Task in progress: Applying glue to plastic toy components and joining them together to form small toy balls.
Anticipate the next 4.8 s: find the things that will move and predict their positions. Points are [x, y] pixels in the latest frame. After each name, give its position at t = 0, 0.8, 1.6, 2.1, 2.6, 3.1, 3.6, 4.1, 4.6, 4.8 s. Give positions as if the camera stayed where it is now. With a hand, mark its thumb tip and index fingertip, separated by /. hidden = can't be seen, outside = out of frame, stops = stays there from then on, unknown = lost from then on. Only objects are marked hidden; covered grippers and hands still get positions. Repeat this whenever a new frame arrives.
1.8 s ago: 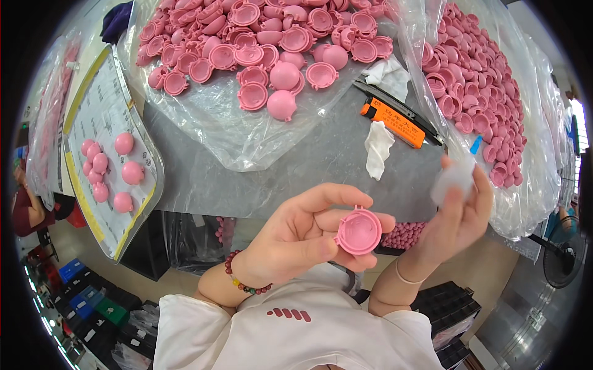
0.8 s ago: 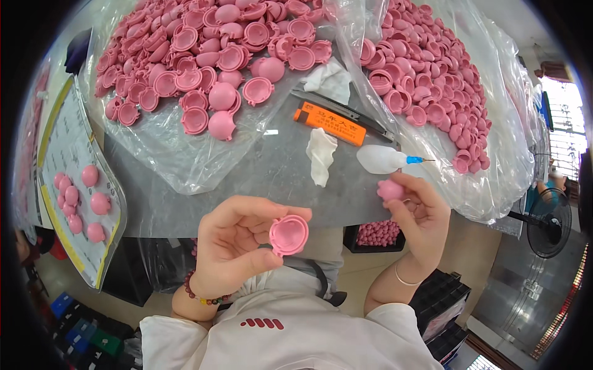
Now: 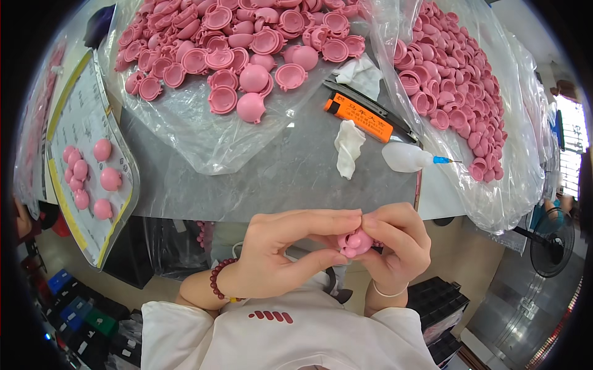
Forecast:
glue bottle with blue needle tip: [407, 157] [407, 157] [414, 179] [410, 178] [428, 194] [385, 222] [409, 291] [409, 288] [411, 278] [411, 280]
pink rimmed half shell: [350, 240] [339, 244] [313, 242] [167, 223] [86, 202] stops
small pink domed toy piece: [359, 242] [343, 249] hidden hidden hidden hidden hidden hidden hidden hidden
pink rimmed half shell: [222, 100] [222, 100] [222, 100] [222, 100] [244, 130] [326, 224] [325, 225] [327, 229] [323, 231] [316, 228]
left hand: [337, 260]/[349, 223] [339, 272]/[344, 223] [294, 257]/[329, 224] [91, 161]/[82, 144] [228, 152]/[239, 134] [312, 245]/[315, 192] [314, 250]/[316, 195] [318, 254]/[316, 204] [313, 259]/[314, 211] [310, 257]/[303, 209]
right hand: [344, 249]/[361, 222] [406, 181]/[440, 157] [410, 184]/[413, 163] [398, 183]/[410, 163] [422, 204]/[418, 175] [396, 247]/[363, 196] [401, 341]/[402, 259] [398, 339]/[394, 248] [408, 329]/[402, 235] [411, 329]/[401, 241]

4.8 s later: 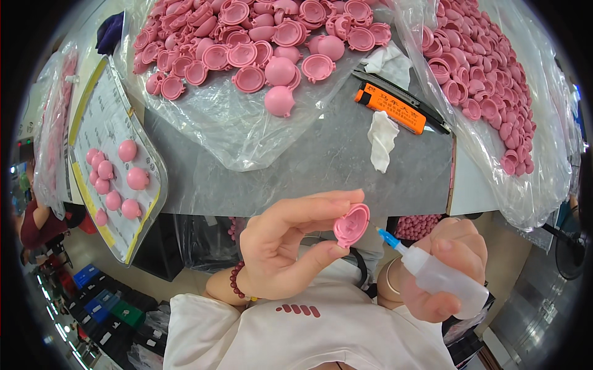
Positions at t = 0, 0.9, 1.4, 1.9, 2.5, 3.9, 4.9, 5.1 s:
glue bottle with blue needle tip: [447, 282] [430, 145] [430, 145] [430, 145] [430, 145] [451, 279] [472, 164] [442, 134]
pink rimmed half shell: [352, 225] [348, 230] [359, 231] [353, 241] [358, 236] [360, 223] [355, 225] [351, 232]
small pink domed toy piece: hidden hidden [495, 140] [474, 153] [436, 174] stops
left hand: [345, 254]/[339, 205] [333, 249]/[329, 192] [341, 257]/[353, 204] [329, 248]/[361, 198] [339, 258]/[356, 197] [347, 245]/[340, 208] [341, 252]/[347, 187] [329, 248]/[352, 190]
right hand: [441, 332]/[438, 240] [434, 161]/[466, 136] [494, 137]/[502, 126] [442, 198]/[442, 184] [437, 184]/[454, 166] [460, 333]/[447, 240] [482, 178]/[488, 151] [440, 143]/[461, 125]

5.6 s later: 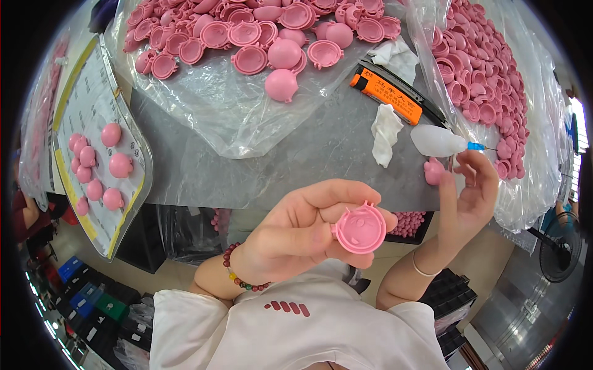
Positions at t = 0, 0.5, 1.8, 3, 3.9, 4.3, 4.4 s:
glue bottle with blue needle tip: [437, 141] [437, 141] [437, 141] [452, 163] [447, 167] stops
pink rimmed half shell: [359, 229] [375, 229] [384, 242] [345, 227] [344, 241] [365, 259] [365, 259]
small pink domed toy piece: [434, 171] [435, 192] [392, 244] hidden hidden hidden hidden
left hand: [328, 232]/[367, 191] [359, 252]/[366, 207] [365, 257]/[380, 216] [301, 228]/[367, 212] [305, 264]/[371, 220] [366, 299]/[382, 225] [373, 296]/[382, 239]
right hand: [445, 172]/[472, 154] [425, 203]/[445, 182] [376, 246]/[406, 233] [445, 159]/[451, 145] [439, 164]/[444, 152] stops

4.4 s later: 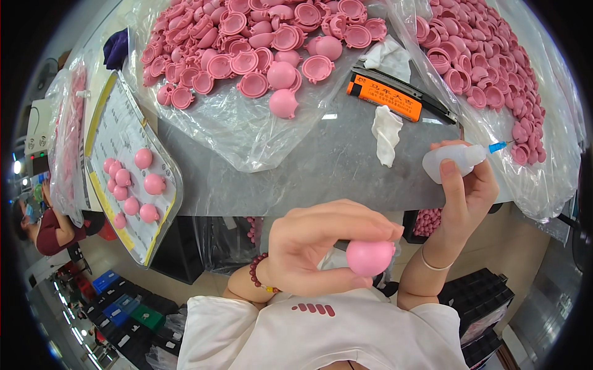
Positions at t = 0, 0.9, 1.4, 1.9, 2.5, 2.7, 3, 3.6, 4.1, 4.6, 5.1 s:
glue bottle with blue needle tip: [453, 162] [447, 186] [302, 194] [375, 247] [421, 226] stops
orange lighter: [385, 98] [385, 98] [385, 98] [406, 119] [450, 228] [441, 221] stops
pink rimmed half shell: [370, 256] [121, 188] [141, 195] stops
left hand: [376, 293]/[380, 236] [121, 183]/[115, 172] [294, 223]/[324, 171] [369, 261]/[387, 237] [422, 230]/[424, 227] [422, 227]/[422, 227] [420, 227]/[423, 221] stops
right hand: [446, 160]/[450, 147] [438, 193]/[439, 171] [382, 158]/[396, 129] [425, 135]/[433, 111] [462, 220]/[447, 220] [449, 215]/[437, 223] stops

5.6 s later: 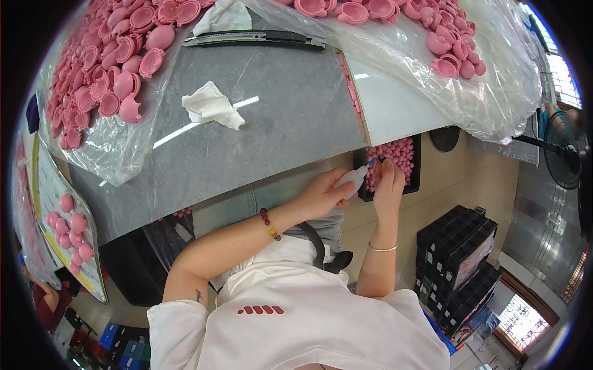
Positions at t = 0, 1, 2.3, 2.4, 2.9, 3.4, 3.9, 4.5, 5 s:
glue bottle with blue needle tip: [351, 181] [405, 211] [368, 113] [359, 151] [281, 230] [276, 235] [264, 230] [264, 62] [264, 62]
orange lighter: [377, 171] [344, 67] stops
pink rimmed half shell: [131, 110] [131, 110] [154, 177] [173, 179] [195, 190] [189, 195] [195, 191] [172, 218] [192, 209]
left hand: [354, 183]/[356, 184] [391, 220]/[412, 190] [151, 202]/[150, 140] [181, 212]/[165, 143] [208, 231]/[182, 161] [210, 246]/[180, 164] [224, 219]/[179, 178] [169, 247]/[166, 172] [198, 257]/[192, 166]
right hand: [390, 161]/[382, 175] [411, 217]/[398, 176] [415, 121]/[347, 73] [444, 181]/[339, 91] [353, 336]/[257, 171] [362, 334]/[253, 156] [343, 330]/[245, 139] [348, 39]/outside [349, 116]/[331, 80]

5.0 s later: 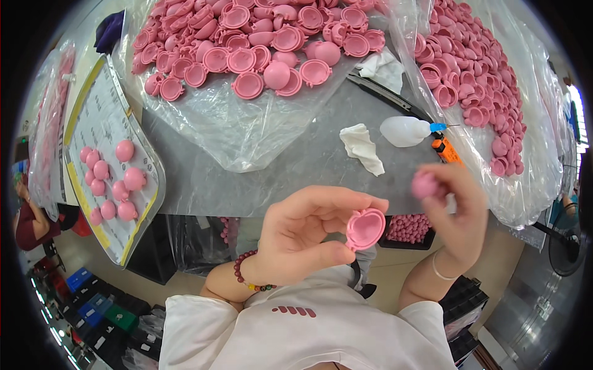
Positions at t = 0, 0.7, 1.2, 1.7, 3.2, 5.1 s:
glue bottle with blue needle tip: [405, 131] [405, 131] [405, 131] [405, 131] [427, 207] [446, 270]
pink rimmed half shell: [365, 228] [367, 227] [375, 235] [370, 246] hidden hidden
small pink domed toy piece: [425, 185] [393, 240] [379, 237] [366, 249] hidden hidden
pink rimmed half shell: [247, 85] [247, 85] [247, 85] [247, 85] [259, 95] [358, 227]
left hand: [349, 264]/[356, 193] [358, 256]/[360, 198] [368, 263]/[376, 206] [366, 271]/[368, 225] [249, 117]/[246, 102] [352, 260]/[349, 203]
right hand: [438, 188]/[438, 162] [384, 235]/[395, 214] [366, 238]/[385, 224] [421, 224]/[439, 206] [426, 224]/[423, 187] [446, 328]/[436, 233]

